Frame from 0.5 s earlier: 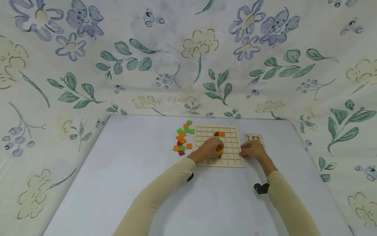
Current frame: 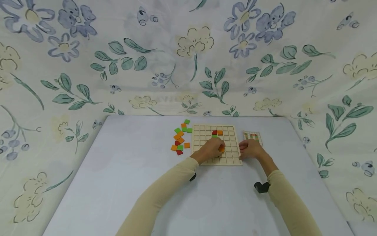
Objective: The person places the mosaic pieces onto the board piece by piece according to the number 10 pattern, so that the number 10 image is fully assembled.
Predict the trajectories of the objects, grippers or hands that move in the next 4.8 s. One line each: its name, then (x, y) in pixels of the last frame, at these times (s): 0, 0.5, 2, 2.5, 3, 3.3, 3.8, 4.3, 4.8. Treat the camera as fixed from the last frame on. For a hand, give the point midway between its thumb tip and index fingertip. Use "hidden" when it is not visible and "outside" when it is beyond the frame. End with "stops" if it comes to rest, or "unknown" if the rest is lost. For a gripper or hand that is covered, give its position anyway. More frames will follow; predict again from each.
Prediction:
red quarter-circle tile: (177, 143) (177, 143) (177, 143) (177, 143) (177, 143) (178, 142) (179, 140) (180, 137) (210, 144)
left hand: (214, 149) (215, 152) (175, 126) (172, 129) (167, 132) (169, 140) (170, 141) (173, 139) (202, 146)

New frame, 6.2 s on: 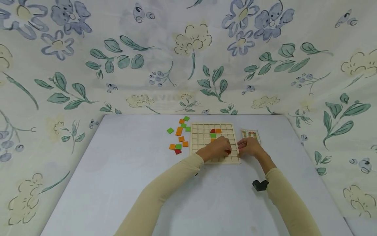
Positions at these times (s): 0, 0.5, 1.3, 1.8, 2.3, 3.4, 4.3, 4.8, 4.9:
green square tile: (171, 130) (171, 130) (171, 130) (171, 130) (171, 130) (169, 130) (208, 136) (226, 145) (226, 145)
left hand: (220, 153) (220, 154) (174, 139) (164, 146) (165, 146) (163, 131) (199, 136) (218, 144) (218, 144)

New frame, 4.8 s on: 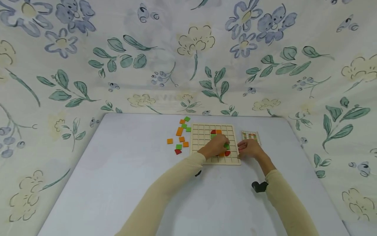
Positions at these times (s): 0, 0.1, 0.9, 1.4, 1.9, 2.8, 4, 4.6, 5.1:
orange square tile: (170, 141) (170, 141) (170, 141) (170, 141) (170, 141) (175, 137) (226, 138) (226, 143) (226, 143)
left hand: (218, 145) (219, 145) (217, 145) (184, 128) (161, 138) (169, 138) (219, 139) (220, 143) (209, 131)

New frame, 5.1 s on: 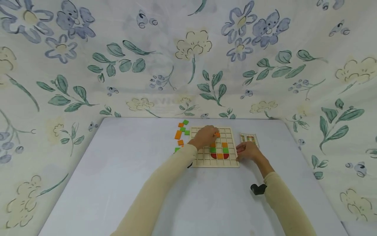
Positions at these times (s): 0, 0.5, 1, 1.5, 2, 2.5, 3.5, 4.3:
green square tile: (183, 129) (183, 129) (183, 128) (184, 128) (186, 129) (214, 134) (224, 139) (225, 140)
left hand: (207, 134) (177, 126) (174, 129) (174, 131) (178, 129) (206, 135) (215, 139) (183, 134)

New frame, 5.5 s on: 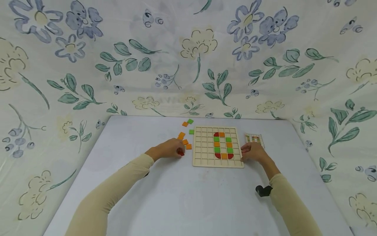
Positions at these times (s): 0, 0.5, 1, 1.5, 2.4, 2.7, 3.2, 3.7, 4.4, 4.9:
red quarter-circle tile: (181, 153) (190, 146) (218, 135) (228, 134) stops
left hand: (174, 155) (183, 147) (210, 137) (219, 135) (219, 136) (217, 137) (217, 135) (219, 135) (183, 126) (173, 134)

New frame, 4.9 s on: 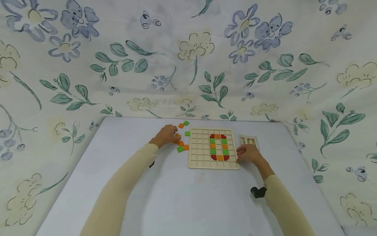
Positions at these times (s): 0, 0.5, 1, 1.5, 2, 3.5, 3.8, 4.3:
orange square tile: (176, 140) (179, 138) (191, 131) (195, 134) stops
green square tile: (180, 149) (180, 149) (180, 149) (180, 149) (180, 149) (181, 148) (181, 148) (185, 140)
left hand: (169, 135) (170, 136) (182, 132) (187, 133) (186, 136) (173, 148) (175, 149) (179, 143)

